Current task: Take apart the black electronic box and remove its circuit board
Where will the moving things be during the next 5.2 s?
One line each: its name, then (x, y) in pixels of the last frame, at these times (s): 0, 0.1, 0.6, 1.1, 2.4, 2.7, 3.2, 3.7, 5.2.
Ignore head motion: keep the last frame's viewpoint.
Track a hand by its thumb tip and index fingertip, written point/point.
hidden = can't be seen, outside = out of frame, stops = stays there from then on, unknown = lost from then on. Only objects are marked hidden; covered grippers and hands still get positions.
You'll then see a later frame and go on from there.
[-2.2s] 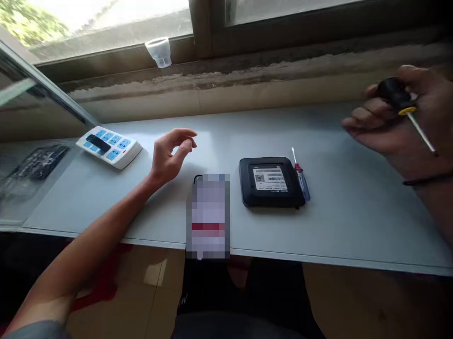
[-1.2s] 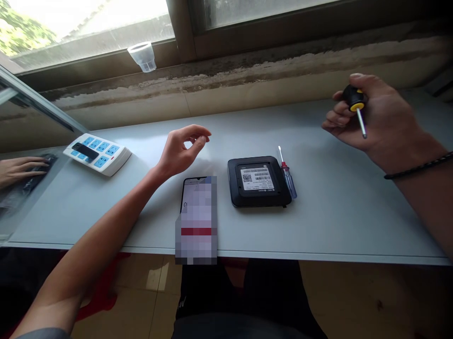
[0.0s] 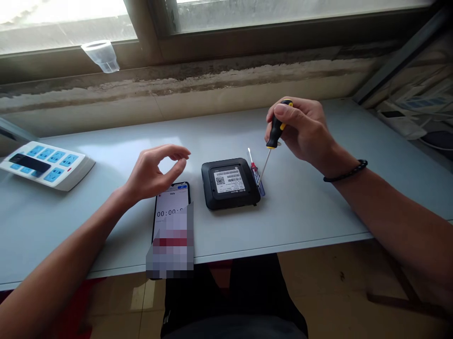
black and yellow screwdriver: (274, 137) (275, 137) (274, 138) (272, 142) (267, 139) (255, 128) (254, 131) (253, 136) (255, 130)
left hand: (186, 163)/(191, 160) (193, 170)/(198, 163) (222, 218)/(223, 160) (217, 213)/(222, 163) (217, 217)/(219, 166) (216, 216)/(218, 167) (217, 216)/(217, 162) stops
right hand: (275, 107)/(271, 123) (274, 107)/(272, 123) (275, 105)/(275, 123) (271, 112)/(274, 128) (250, 140)/(267, 135) (240, 126)/(266, 124) (235, 133)/(277, 127) (242, 151)/(254, 140) (242, 129)/(250, 126)

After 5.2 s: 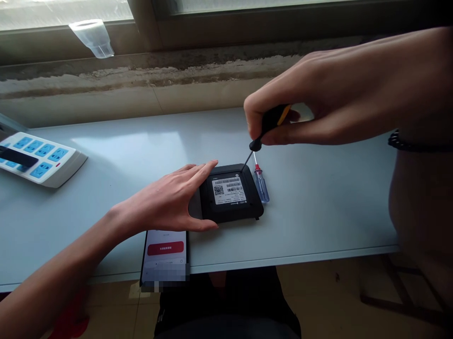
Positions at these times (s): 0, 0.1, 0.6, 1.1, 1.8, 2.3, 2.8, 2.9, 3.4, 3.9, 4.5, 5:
black and yellow screwdriver: (263, 130) (258, 128) (254, 131) (260, 131) (251, 127) (267, 128) (267, 131) (268, 129) (264, 129) (262, 121) (280, 125) (280, 104)
small screw: hidden hidden hidden hidden hidden hidden hidden hidden hidden hidden (249, 192) (236, 174)
left hand: (214, 222)/(219, 161) (214, 222)/(218, 161) (214, 222)/(217, 161) (214, 222)/(216, 161) (223, 229)/(220, 161) (231, 222)/(232, 162) (228, 218)/(230, 159) (228, 219)/(229, 160) (229, 220)/(231, 160) (229, 219)/(232, 161) (229, 228)/(229, 163) (234, 184)/(235, 180)
right hand: (248, 130)/(257, 125) (244, 118)/(253, 110) (243, 128)/(250, 125) (248, 127)/(239, 116) (242, 134)/(243, 124) (255, 128)/(270, 135) (263, 145)/(263, 128) (249, 137)/(264, 132) (255, 126)/(260, 128) (247, 128)/(252, 108) (271, 115)/(268, 103) (264, 90)/(258, 81)

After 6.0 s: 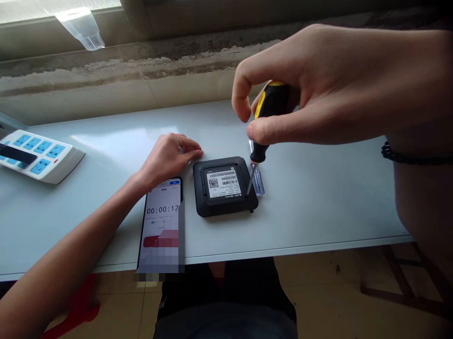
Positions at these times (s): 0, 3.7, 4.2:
black and yellow screwdriver: (263, 137) (277, 167) (275, 166)
smartphone with timer screen: (161, 227) (128, 209) (111, 193)
left hand: (203, 153)/(202, 157) (145, 216)/(99, 196) (131, 193)/(87, 183)
right hand: (246, 131)/(240, 123) (255, 179)/(308, 169) (255, 168)/(309, 166)

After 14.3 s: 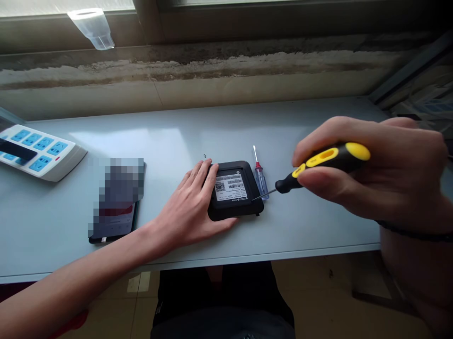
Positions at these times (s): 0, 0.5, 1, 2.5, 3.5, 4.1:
black and yellow screwdriver: (306, 174) (306, 175) (299, 173) (326, 160) (265, 167) (253, 168)
right hand: (288, 177)/(307, 173) (283, 176)/(301, 170) (274, 179)/(294, 166) (295, 155)/(324, 147) (254, 163)/(274, 158) (242, 165)/(259, 160)

